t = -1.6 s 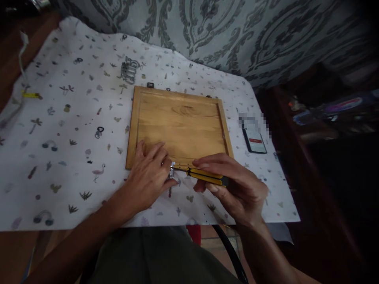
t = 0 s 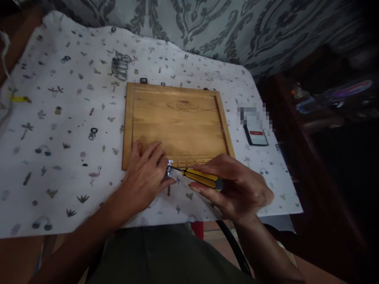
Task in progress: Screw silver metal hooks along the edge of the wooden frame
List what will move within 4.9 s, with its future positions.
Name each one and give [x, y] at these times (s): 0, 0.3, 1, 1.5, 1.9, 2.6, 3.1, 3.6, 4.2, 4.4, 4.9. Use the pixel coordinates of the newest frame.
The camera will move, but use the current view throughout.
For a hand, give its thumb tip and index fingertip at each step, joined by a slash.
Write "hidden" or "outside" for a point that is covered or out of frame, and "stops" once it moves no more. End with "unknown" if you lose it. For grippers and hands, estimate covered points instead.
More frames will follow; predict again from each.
yellow and black screwdriver: [198, 176] [197, 176] [196, 175] [195, 174] [204, 170] [216, 165] [207, 167] [198, 166] [230, 153] [206, 133] [201, 131]
left hand: [176, 176]/[168, 164] [177, 174]/[169, 164] [177, 175]/[168, 164] [175, 174]/[169, 164] [175, 176]/[168, 164] [172, 176]/[169, 164] [171, 177]/[167, 159] [170, 176]/[165, 159] [152, 154]/[149, 146] [129, 150]/[132, 145] [99, 96]/[102, 95]

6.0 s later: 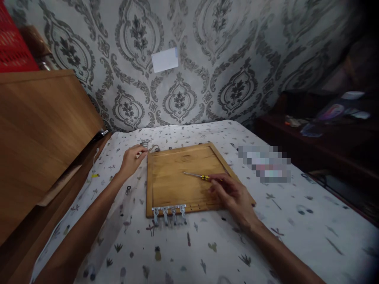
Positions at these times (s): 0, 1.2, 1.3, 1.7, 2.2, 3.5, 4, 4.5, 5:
silver metal hook: [152, 149] [197, 216] [195, 215] [191, 211] stops
left hand: [146, 152]/[148, 154] [170, 191]/[172, 193] [173, 195]/[177, 198] [184, 207]/[187, 207] [191, 228]/[188, 206] [197, 229]/[190, 210] [195, 222]/[190, 208] stops
right hand: [210, 180]/[208, 179] [193, 225]/[199, 233] [190, 225]/[197, 232] [191, 221]/[192, 226] [192, 222]/[194, 229] [192, 220]/[193, 229] [197, 214]/[201, 239] [196, 217]/[197, 234] [196, 217]/[196, 232]

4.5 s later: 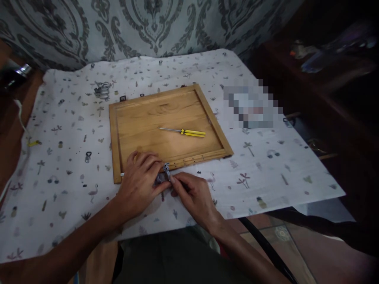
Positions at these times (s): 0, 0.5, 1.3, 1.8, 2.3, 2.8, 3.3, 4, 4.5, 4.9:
right hand: [170, 177]/[171, 191] [171, 177]/[170, 189] [172, 177]/[168, 176] [172, 172]/[163, 169] [171, 173]/[164, 172] [171, 173]/[165, 173] [171, 173]/[165, 173] [170, 173]/[166, 172] [180, 165]/[173, 163] [174, 170]/[168, 167]

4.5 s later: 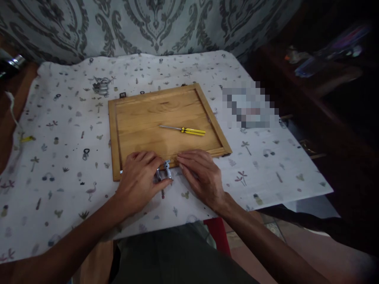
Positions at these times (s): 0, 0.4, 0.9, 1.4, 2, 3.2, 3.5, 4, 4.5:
small screw: hidden hidden hidden hidden hidden hidden hidden [139, 123] [168, 163]
right hand: [181, 163]/[174, 161] [175, 167]/[168, 165] [174, 168]/[167, 164] [176, 159]/[166, 149] [170, 148]/[165, 147] [96, 106]/[96, 98] [91, 104]/[92, 96] [132, 123]/[143, 126] [163, 163]/[172, 165]

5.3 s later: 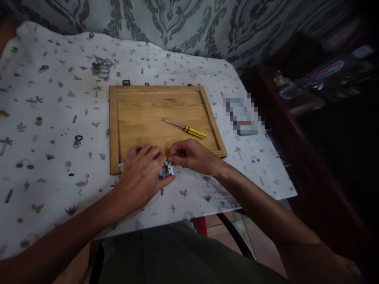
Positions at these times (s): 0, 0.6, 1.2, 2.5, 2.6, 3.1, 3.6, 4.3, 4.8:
yellow and black screwdriver: [187, 129] [187, 129] [187, 129] [189, 128] [193, 126] [235, 153] [202, 148] [194, 149] [192, 149]
right hand: [168, 160]/[173, 162] [167, 160]/[173, 162] [167, 159]/[174, 162] [198, 133]/[197, 131] [199, 132]/[199, 130] [257, 146]/[246, 144] [208, 144]/[205, 141] [187, 147]/[192, 144] [195, 147]/[184, 133]

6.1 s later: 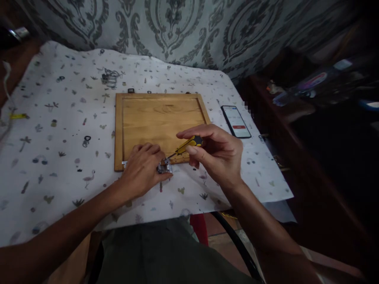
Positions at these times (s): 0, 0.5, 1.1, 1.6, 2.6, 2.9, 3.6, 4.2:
right hand: [183, 147]/[184, 140] [187, 144]/[185, 135] [182, 149]/[188, 142] [177, 148]/[183, 138] [176, 144]/[181, 137] [180, 144]/[174, 130] [176, 148]/[186, 140] [176, 149]/[179, 135]

